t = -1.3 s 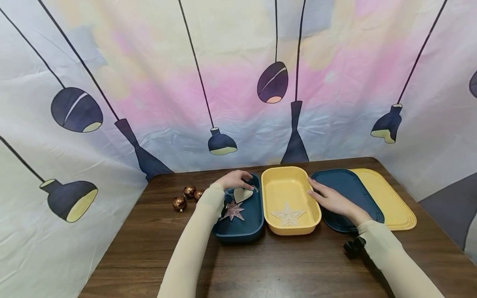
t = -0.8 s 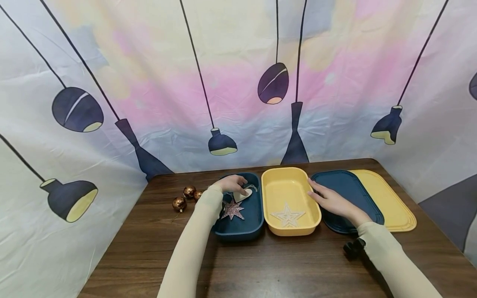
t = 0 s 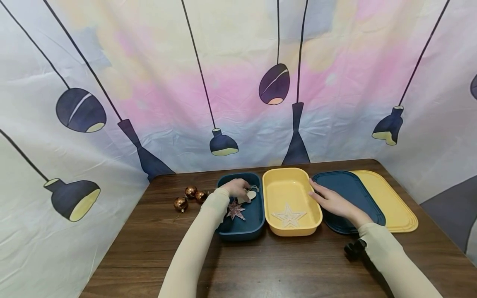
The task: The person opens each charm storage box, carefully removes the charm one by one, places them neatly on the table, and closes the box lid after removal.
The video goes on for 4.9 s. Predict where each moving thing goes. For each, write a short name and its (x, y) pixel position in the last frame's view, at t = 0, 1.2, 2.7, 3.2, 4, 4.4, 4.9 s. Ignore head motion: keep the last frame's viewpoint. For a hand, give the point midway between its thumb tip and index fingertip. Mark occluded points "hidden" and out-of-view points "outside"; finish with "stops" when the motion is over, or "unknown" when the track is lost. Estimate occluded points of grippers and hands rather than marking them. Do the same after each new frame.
white wooden heart charm: (250, 195) (244, 191) (226, 177) (194, 176) (168, 195) (168, 208) (165, 217)
left hand: (246, 194) (244, 191) (219, 170) (187, 167) (160, 188) (160, 201) (157, 210)

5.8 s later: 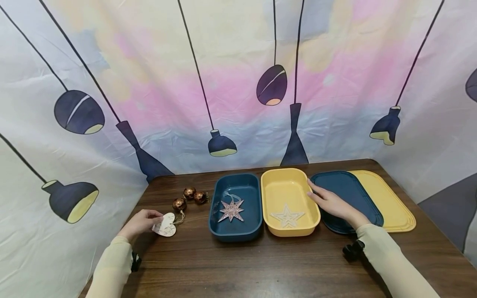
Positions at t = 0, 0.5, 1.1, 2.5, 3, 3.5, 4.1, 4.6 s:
left hand: (156, 219) (157, 218) (170, 196) (257, 177) (279, 190) (284, 201) (280, 207) (279, 208)

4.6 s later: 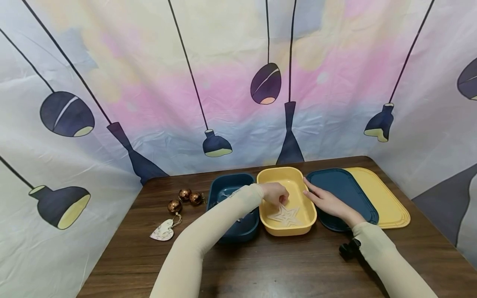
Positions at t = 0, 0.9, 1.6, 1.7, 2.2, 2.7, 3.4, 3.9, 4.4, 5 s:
white five-pointed star charm: (284, 215) (280, 208) (260, 194) (254, 192) (223, 193) (196, 200) (173, 215) (173, 225) (181, 228) (186, 229)
left hand: (275, 208) (266, 199) (244, 190) (237, 189) (206, 192) (178, 202) (154, 220) (155, 230) (164, 232) (168, 232)

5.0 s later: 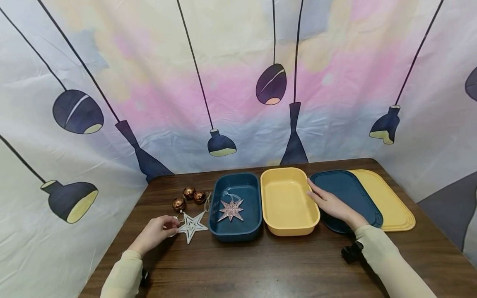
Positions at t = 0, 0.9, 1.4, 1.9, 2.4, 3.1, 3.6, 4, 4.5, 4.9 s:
pink glitter star charm: (231, 210) (231, 210) (231, 210) (231, 210) (231, 210) (231, 211) (231, 210) (235, 208) (231, 198) (224, 193)
left hand: (173, 229) (203, 197) (226, 182) (233, 181) (228, 190) (226, 197) (228, 198) (228, 192) (222, 182) (214, 177)

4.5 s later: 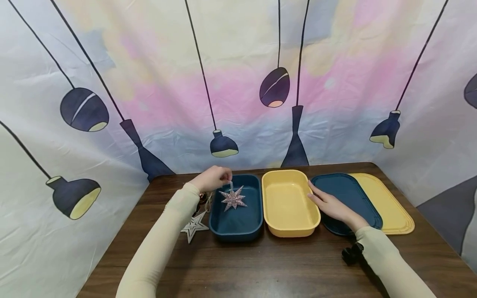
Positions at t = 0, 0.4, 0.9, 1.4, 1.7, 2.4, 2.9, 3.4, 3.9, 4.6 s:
pink glitter star charm: (233, 198) (227, 193) (214, 189) (195, 195) (186, 208) (197, 216) (199, 213) (199, 213) (193, 219) (195, 219)
left hand: (224, 183) (217, 177) (198, 174) (176, 181) (175, 193) (182, 204) (186, 208) (188, 209) (186, 213) (220, 193)

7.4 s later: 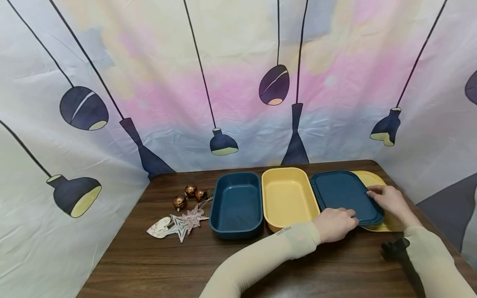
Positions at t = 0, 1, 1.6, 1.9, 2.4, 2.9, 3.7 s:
dark teal box lid: (346, 198) (335, 170) (320, 165) (302, 164) (259, 161) (239, 170) (236, 187)
left hand: (349, 228) (321, 189) (293, 169) (272, 159) (236, 137) (221, 127) (224, 148)
right hand: (363, 191) (353, 160) (328, 162) (305, 169) (277, 184) (264, 195) (255, 204)

